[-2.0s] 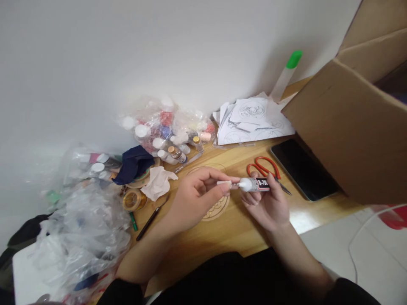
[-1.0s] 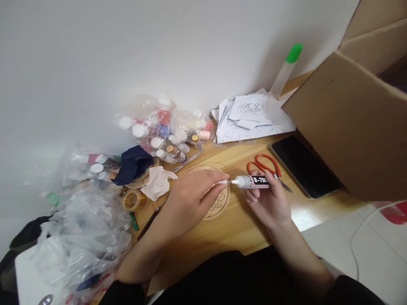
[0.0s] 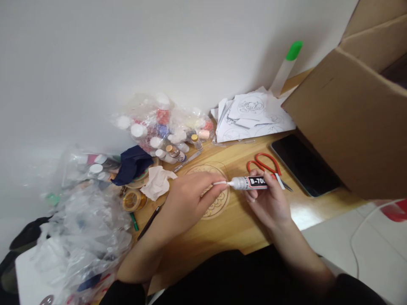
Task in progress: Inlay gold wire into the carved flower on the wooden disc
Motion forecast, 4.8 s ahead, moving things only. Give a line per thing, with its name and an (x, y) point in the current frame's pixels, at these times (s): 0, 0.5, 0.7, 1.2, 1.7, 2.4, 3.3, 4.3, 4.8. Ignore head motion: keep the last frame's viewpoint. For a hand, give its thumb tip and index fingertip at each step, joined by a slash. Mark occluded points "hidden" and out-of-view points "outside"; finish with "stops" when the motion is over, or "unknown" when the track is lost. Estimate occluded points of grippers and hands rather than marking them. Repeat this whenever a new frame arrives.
B-7000 glue tube: (254, 182) (254, 182) (255, 181) (260, 182) (259, 183) (258, 183) (244, 181) (230, 149) (229, 151)
small white glue cap: (220, 183) (220, 183) (221, 182) (219, 183) (220, 186) (219, 182) hidden hidden (200, 156)
black smartphone: (305, 165) (305, 165) (305, 165) (305, 165) (305, 165) (305, 165) (305, 165) (297, 155) (297, 164)
left hand: (226, 185)/(227, 185) (225, 182)/(227, 185) (225, 183)/(226, 183) (219, 185)/(221, 182) (222, 187)/(225, 185) (216, 184)/(222, 182) (228, 186)/(234, 173) (216, 154)/(219, 147) (181, 186)/(181, 176)
right hand: (265, 171)/(254, 178) (263, 170)/(253, 177) (264, 170)/(253, 177) (269, 168)/(258, 177) (268, 170)/(256, 178) (270, 171)/(257, 178) (249, 194)/(241, 179) (288, 163)/(305, 145) (287, 171)/(305, 153)

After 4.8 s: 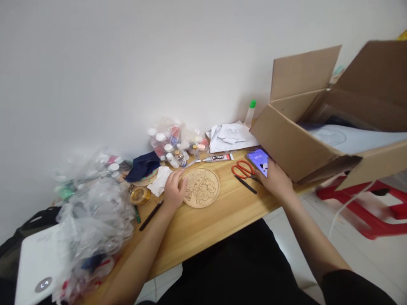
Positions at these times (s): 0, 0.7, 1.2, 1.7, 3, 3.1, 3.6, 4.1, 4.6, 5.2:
right hand: (257, 169)/(267, 158) (261, 179)/(264, 169) (267, 185)/(276, 171) (264, 184)/(275, 169) (256, 176)/(267, 159) (254, 177)/(262, 162) (229, 186)/(226, 181) (230, 184)/(226, 180) (240, 182)/(239, 170) (265, 180)/(276, 168)

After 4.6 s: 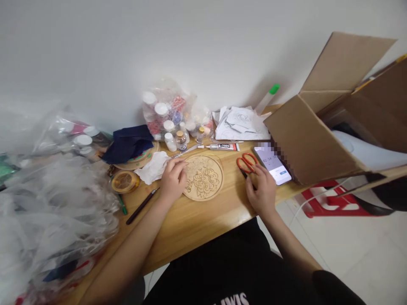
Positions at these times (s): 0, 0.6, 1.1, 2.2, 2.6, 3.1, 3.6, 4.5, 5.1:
left hand: (182, 170)/(189, 165) (184, 168)/(190, 165) (187, 166)/(191, 162) (193, 168)/(189, 160) (193, 168)/(188, 160) (192, 168)/(189, 161) stops
right hand: (249, 178)/(251, 166) (272, 178)/(283, 167) (268, 168)/(272, 157) (263, 162)/(269, 149) (264, 164)/(269, 151) (262, 162)/(268, 151) (262, 164)/(274, 150) (262, 166)/(273, 151) (266, 167)/(281, 154)

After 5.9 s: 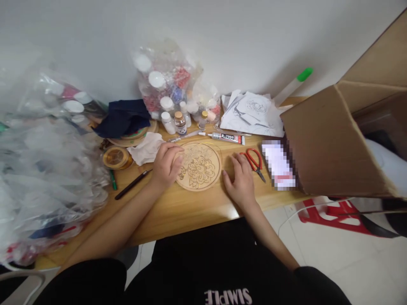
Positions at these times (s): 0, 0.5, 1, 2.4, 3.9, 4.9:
left hand: (181, 157)/(185, 151) (182, 157)/(187, 147) (186, 159)/(189, 148) (191, 166)/(191, 148) (190, 165)/(190, 151) (196, 182)/(198, 172)
right hand: (225, 171)/(230, 157) (224, 170)/(227, 158) (224, 170)/(227, 158) (224, 170)/(223, 159) (227, 152)/(227, 149) (216, 179)/(217, 181)

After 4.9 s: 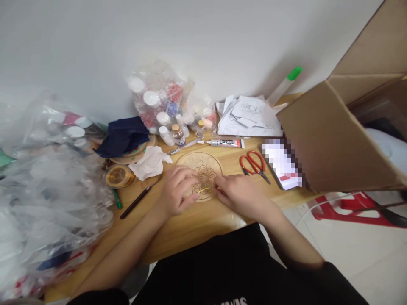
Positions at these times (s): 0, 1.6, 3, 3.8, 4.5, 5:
thin gold wire strand: (206, 189) hidden (219, 179) (211, 182) (225, 187) (209, 213)
left hand: (199, 193)/(200, 183) (199, 187)/(195, 194) (199, 184)/(193, 192) (199, 187)/(195, 193) (200, 185)/(200, 199) (207, 206)/(203, 219)

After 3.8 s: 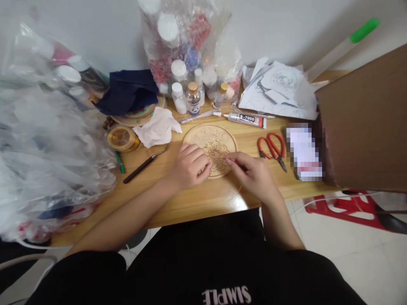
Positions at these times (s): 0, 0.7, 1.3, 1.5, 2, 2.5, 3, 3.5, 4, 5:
thin gold wire strand: (226, 159) (244, 165) (219, 191) (219, 194) (219, 191) (222, 195) (231, 186) (228, 165) (235, 163) (227, 167)
left hand: (210, 162)/(205, 169) (216, 159)/(213, 175) (217, 183)/(212, 196) (212, 185)/(211, 194) (209, 188)/(213, 188) (210, 184)/(211, 190) (220, 178)/(214, 185) (205, 162)/(211, 157) (204, 164)/(210, 161) (199, 160)/(208, 153)
right hand: (227, 162)/(221, 159) (248, 172)/(241, 165) (229, 202)/(221, 194) (227, 202)/(221, 196) (231, 204)/(219, 197) (236, 204)/(222, 196) (244, 195)/(233, 192) (242, 172)/(234, 171) (249, 173)/(243, 165) (238, 172)/(232, 170)

